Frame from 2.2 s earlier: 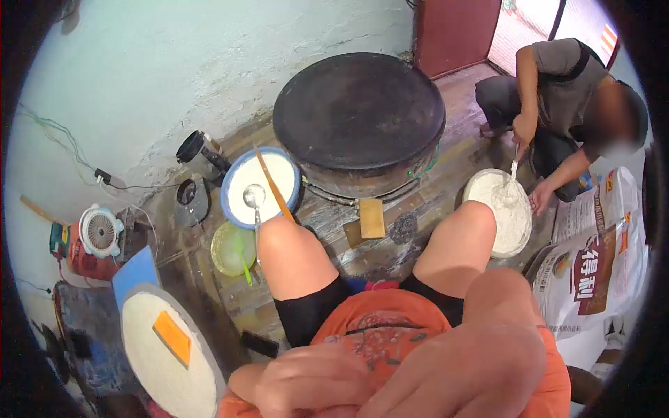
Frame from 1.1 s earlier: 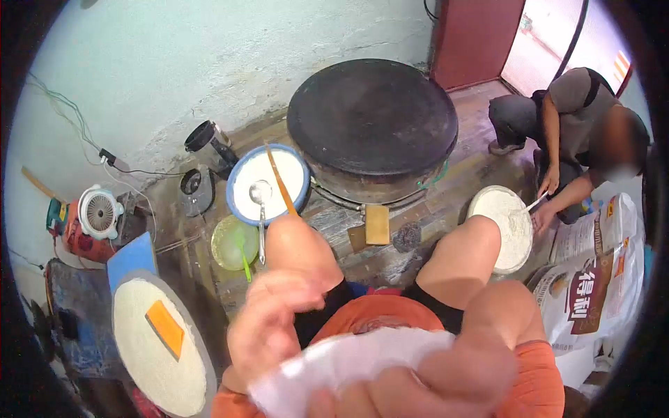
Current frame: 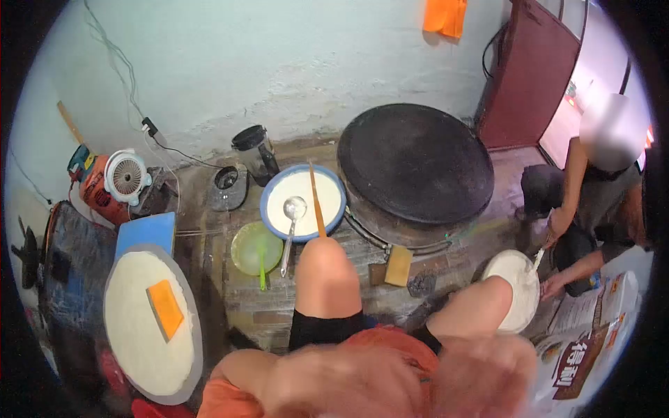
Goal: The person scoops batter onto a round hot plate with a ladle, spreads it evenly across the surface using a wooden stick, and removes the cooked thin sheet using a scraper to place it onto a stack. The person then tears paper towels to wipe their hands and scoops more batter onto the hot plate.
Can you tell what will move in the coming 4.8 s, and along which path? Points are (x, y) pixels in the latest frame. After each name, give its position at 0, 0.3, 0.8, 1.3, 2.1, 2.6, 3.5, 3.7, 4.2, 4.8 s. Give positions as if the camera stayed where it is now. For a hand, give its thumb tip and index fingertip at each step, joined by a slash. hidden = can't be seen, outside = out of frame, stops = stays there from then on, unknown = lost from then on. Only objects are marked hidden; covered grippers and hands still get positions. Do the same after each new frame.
white paper towel: hidden hidden (394, 265) (414, 281) hidden hidden hidden (497, 356) (453, 318) hidden
left hand: (363, 413)/(383, 391) outside (355, 299)/(367, 280) (393, 297)/(409, 256) outside outside/(481, 414) (499, 393)/(503, 376) (471, 377)/(464, 305) (440, 329)/(429, 282) (516, 408)/(530, 371)
right hand: (490, 406)/(473, 409) outside (429, 298)/(435, 283) (421, 293)/(430, 262) outside (541, 411)/outside unknown

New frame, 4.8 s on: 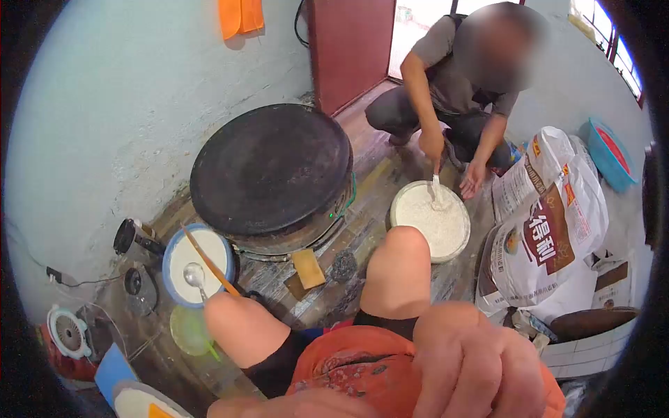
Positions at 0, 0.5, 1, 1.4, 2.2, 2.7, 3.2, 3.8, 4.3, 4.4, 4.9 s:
long flat wooden stick: (210, 264) (210, 264) (210, 264) (210, 264) (210, 264) (210, 264) (210, 264) (199, 302) (204, 309) (204, 309) (212, 309)
green plastic brush: (208, 343) (208, 343) (208, 343) (208, 343) (208, 343) (208, 343) (208, 343) (197, 341) (195, 344) (197, 336) (196, 333)
left hand: outside/(362, 417) outside/(291, 407) (212, 393)/(207, 376) unknown
right hand: outside (427, 291)/(458, 303) (240, 390)/(226, 380) (228, 390)/(229, 385) (223, 315)/(222, 313) (253, 295)/(257, 294) (223, 289)/(229, 288) (197, 294)/(194, 289) (202, 301)/(199, 297) (204, 300)/(199, 299) (210, 298)/(207, 301)

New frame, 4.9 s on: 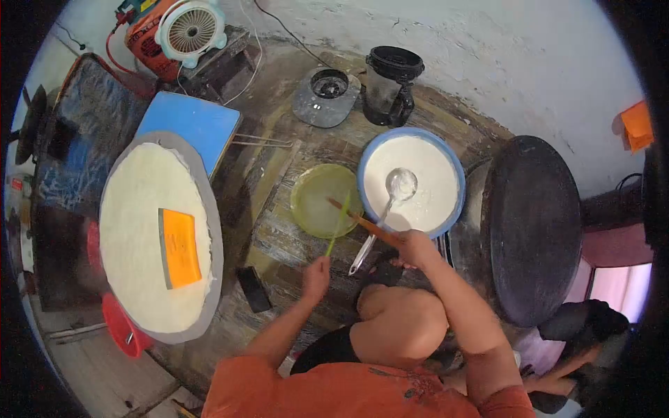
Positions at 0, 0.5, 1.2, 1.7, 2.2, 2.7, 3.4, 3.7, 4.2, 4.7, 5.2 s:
long flat wooden stick: (376, 230) (411, 237) (487, 266) (494, 275) (497, 275) (496, 273) (491, 279) (495, 269) (500, 258) (497, 284) (497, 280)
metal ladle: (385, 212) (385, 212) (408, 208) (390, 198) (407, 209) (415, 196) (387, 205) (412, 226) (418, 201) (405, 221) (410, 207)
left hand: (327, 256)/(328, 261) (342, 242)/(333, 238) (395, 240)/(389, 237) (387, 233)/(381, 234) (400, 233)/(393, 233) (418, 227)/(420, 233) (384, 239)/(376, 238) (411, 241)/(414, 251) (419, 244)/(422, 250) (408, 236)/(413, 239) (414, 249)/(420, 246)
right hand: (405, 246)/(395, 237) (453, 276)/(449, 260) (501, 337)/(502, 324) (504, 347)/(504, 337) (506, 348)/(507, 336) (504, 347)/(506, 335) (501, 347)/(503, 335) (504, 342)/(503, 333) (511, 342)/(506, 334) (499, 355)/(502, 345) (497, 350)/(498, 347)

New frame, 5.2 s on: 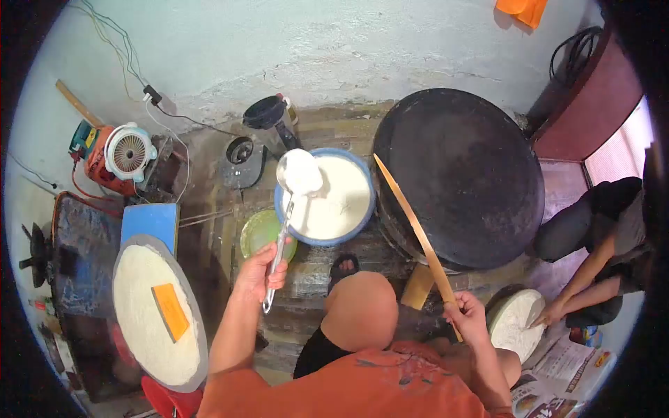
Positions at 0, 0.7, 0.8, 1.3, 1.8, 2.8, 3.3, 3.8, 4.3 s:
long flat wooden stick: (423, 238) (463, 203) (464, 195) (444, 177) (463, 174) (435, 163) (459, 144) (432, 146) (478, 130)
metal ladle: (287, 217) (378, 122) (390, 128) (393, 150) (400, 126) (337, 189) (326, 218) stops
left hand: (277, 244)/(290, 241) (373, 147)/(383, 144) (389, 152)/(396, 147) (404, 182)/(397, 167) (404, 141)/(404, 134) (327, 212)/(341, 205) (320, 237)/(330, 230) stops
right hand: (451, 305)/(452, 301) (479, 270)/(486, 250) (481, 260)/(489, 238) (469, 225)/(470, 205) (488, 231)/(489, 208) (461, 202)/(459, 181) (470, 177)/(471, 161) (459, 177)/(459, 157) (487, 170)/(488, 156)

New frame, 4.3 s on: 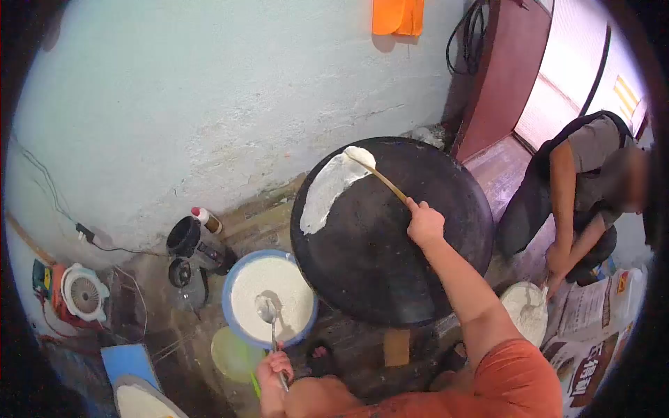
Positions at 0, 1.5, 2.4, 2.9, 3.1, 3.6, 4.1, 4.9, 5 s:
long flat wooden stick: (389, 185) (426, 190) (418, 193) (457, 195) (474, 191) (455, 197) (462, 202) (405, 220) (401, 228)
metal ladle: (274, 334) (272, 334) (267, 335) (253, 338) (246, 337) (273, 339) (270, 337) (265, 341) (266, 341)
left hand: (275, 350)/(281, 343) (274, 350)/(280, 342) (271, 352)/(275, 341) (253, 362)/(255, 363) (250, 367)/(248, 370) (271, 363)/(274, 370) (271, 360)/(280, 352) stops
right hand: (413, 222)/(409, 206) (434, 227)/(440, 205) (432, 231)/(439, 211) (476, 235)/(474, 223) (480, 215)/(479, 204) (474, 216)/(468, 210) (469, 230)/(468, 221) (434, 240)/(430, 231) (428, 243)/(423, 235)

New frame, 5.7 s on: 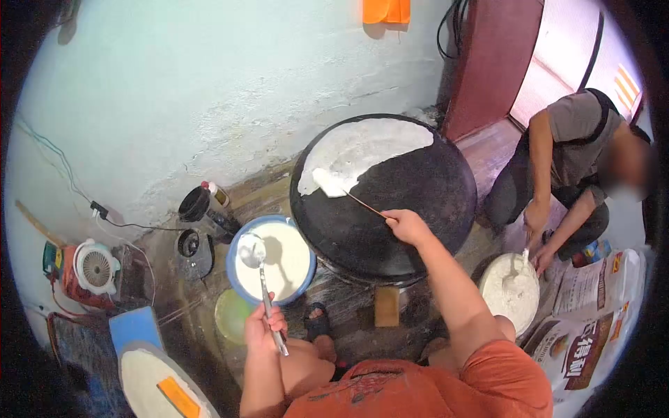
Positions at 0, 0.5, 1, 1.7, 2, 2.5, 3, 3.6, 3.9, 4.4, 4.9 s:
long flat wooden stick: (370, 208) (368, 204) (360, 236) (303, 227) (314, 253) (305, 253) (332, 256) (361, 279) (393, 274) (408, 279) (437, 281)
metal ladle: (261, 284) (259, 287) (258, 290) (248, 295) (244, 294) (241, 297) (246, 299) (253, 296) (259, 295) (268, 292) (279, 289)
right hand: (397, 218)/(393, 211) (393, 229)/(389, 221) (391, 253)/(388, 247) (318, 267)/(317, 239) (321, 297)/(326, 266) (316, 291)/(322, 264) (330, 298)/(340, 269) (360, 316)/(371, 286) (388, 313)/(396, 285) (414, 299)/(416, 282) (458, 295)/(454, 279)

